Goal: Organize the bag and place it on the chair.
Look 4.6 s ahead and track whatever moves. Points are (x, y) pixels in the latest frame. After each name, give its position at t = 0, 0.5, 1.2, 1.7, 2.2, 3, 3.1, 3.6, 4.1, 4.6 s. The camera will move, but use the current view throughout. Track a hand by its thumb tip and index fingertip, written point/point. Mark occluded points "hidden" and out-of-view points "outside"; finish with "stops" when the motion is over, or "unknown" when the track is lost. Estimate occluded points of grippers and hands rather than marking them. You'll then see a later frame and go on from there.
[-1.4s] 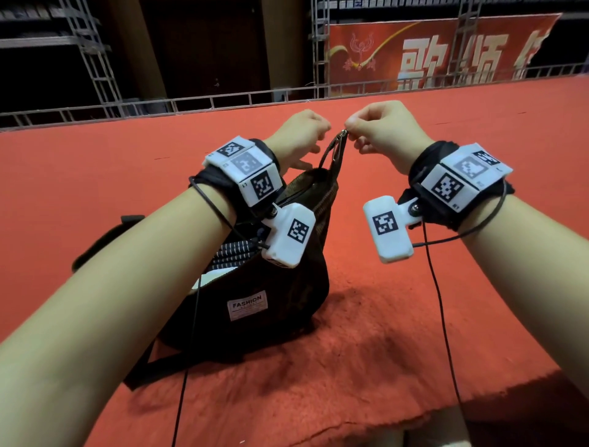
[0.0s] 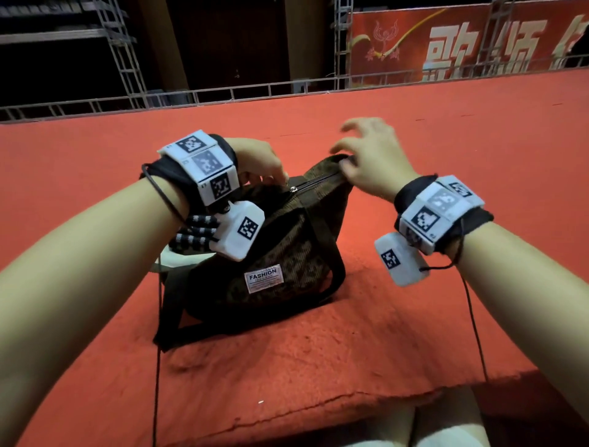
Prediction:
leopard-print tote bag: (262, 256) (260, 249) (248, 235) (257, 248) (255, 254) (274, 230) (293, 229) (452, 243) outside outside
left hand: (284, 184)/(274, 188) (258, 178)/(242, 186) (121, 152)/(106, 169) (190, 188)/(179, 171) (190, 202)/(191, 196) (207, 148)/(219, 163) (229, 144)/(237, 161) (402, 122)/(402, 139) outside outside
right hand: (336, 164)/(326, 154) (316, 180)/(319, 177) (319, 176)/(318, 176) (314, 186)/(322, 173) (293, 209)/(292, 183) (323, 140)/(319, 139) (347, 132)/(341, 133) outside outside unknown

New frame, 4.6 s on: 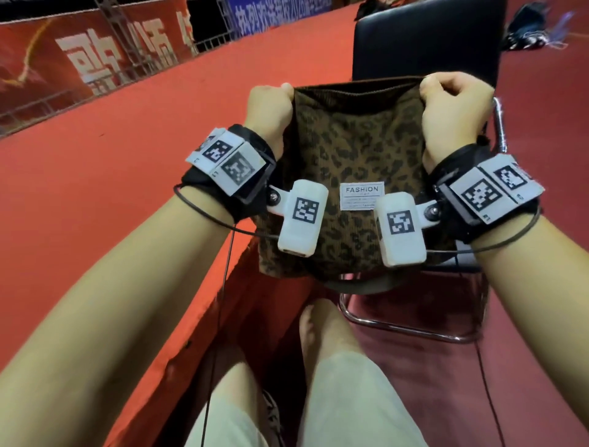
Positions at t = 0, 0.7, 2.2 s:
leopard-print tote bag: (359, 182) (407, 179) (412, 194)
left hand: (289, 97)/(294, 105) (366, 124)/(370, 126) (384, 169)/(392, 160)
right hand: (425, 83)/(415, 80) (460, 123)/(452, 121) (440, 166)/(443, 151)

